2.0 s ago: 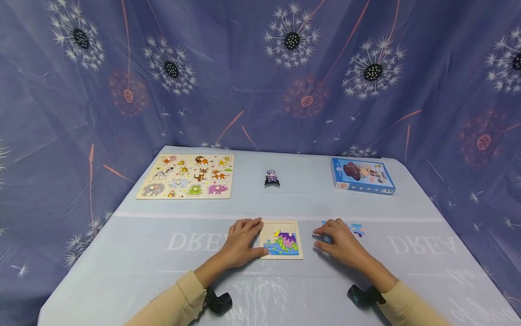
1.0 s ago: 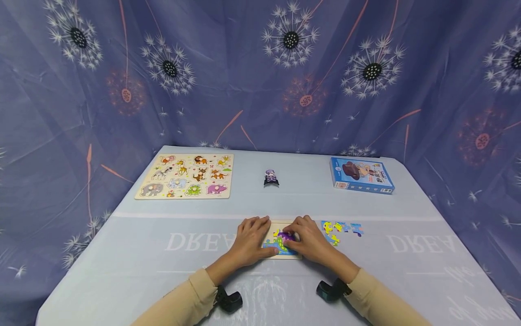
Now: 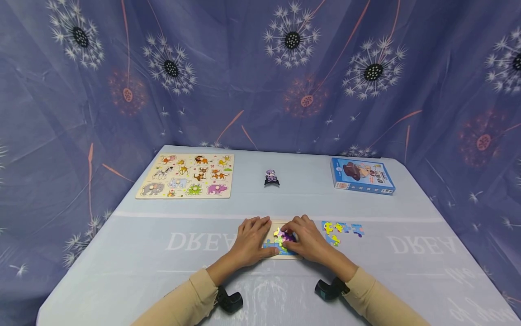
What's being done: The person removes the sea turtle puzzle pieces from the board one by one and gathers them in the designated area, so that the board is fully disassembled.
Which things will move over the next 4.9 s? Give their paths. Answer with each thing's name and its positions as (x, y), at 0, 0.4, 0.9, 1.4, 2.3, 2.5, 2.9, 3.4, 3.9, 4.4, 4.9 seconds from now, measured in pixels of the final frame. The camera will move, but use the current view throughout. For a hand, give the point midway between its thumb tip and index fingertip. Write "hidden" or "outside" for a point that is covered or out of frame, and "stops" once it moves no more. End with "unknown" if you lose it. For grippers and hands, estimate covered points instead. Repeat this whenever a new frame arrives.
yellow, green and purple center puzzle piece: (281, 236) (280, 237) (281, 237) (305, 232) (344, 240) stops
right hand: (283, 241) (281, 240) (283, 239) (310, 236) (353, 244) (353, 244) (353, 245) (343, 243) (305, 244) (296, 242) (294, 242)

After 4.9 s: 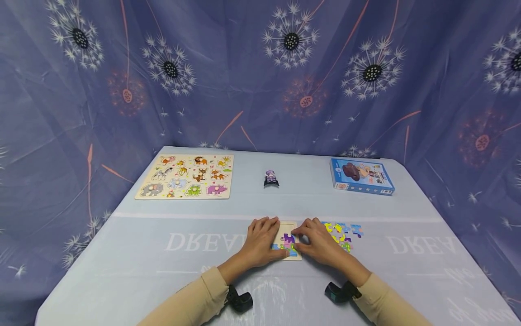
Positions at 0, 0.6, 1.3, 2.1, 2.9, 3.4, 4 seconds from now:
purple and pink edge puzzle piece: (287, 239) (287, 238) (288, 238) (288, 238) (352, 239) (360, 241) (359, 242)
right hand: (294, 243) (293, 242) (292, 242) (293, 241) (357, 245) (367, 247) (366, 246)

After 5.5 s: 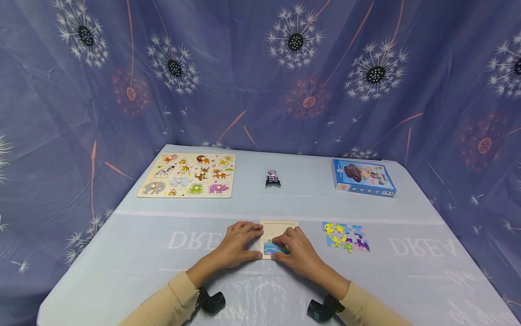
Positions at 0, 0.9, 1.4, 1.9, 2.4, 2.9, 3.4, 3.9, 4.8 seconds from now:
blue corner puzzle piece: (269, 248) (269, 248) (269, 248) (270, 247) (269, 247) (269, 248) (278, 245) (319, 251) (336, 257)
right hand: (272, 252) (273, 253) (273, 253) (273, 254) (271, 252) (272, 254) (281, 250) (324, 257) (342, 262)

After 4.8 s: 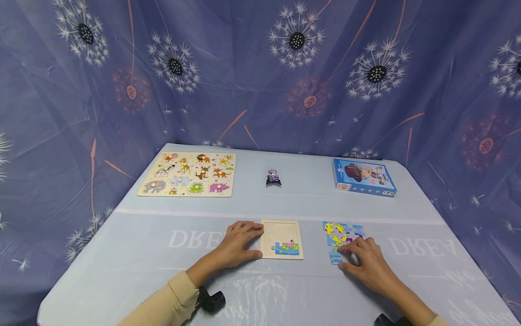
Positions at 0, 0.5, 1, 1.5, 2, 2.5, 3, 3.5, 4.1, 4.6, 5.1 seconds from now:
blue and green edge puzzle piece: (281, 249) (281, 249) (281, 249) (281, 249) (281, 249) (281, 249) (279, 247) (279, 247) (279, 246) (290, 245) (331, 251)
right hand: (342, 262) (310, 258) (286, 254) (284, 253) (284, 254) (284, 253) (283, 249) (283, 249) (283, 250) (294, 249) (336, 255)

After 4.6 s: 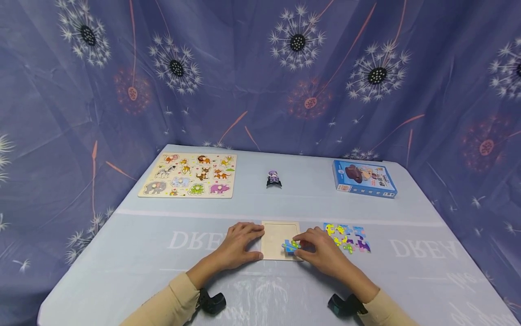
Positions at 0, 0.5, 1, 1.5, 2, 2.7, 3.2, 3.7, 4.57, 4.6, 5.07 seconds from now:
blue and green edge puzzle piece: (291, 246) (332, 252) (350, 257) (352, 259) stops
right hand: (295, 250) (336, 256) (356, 262) (359, 264) (359, 264) (322, 255) (300, 253) (296, 253) stops

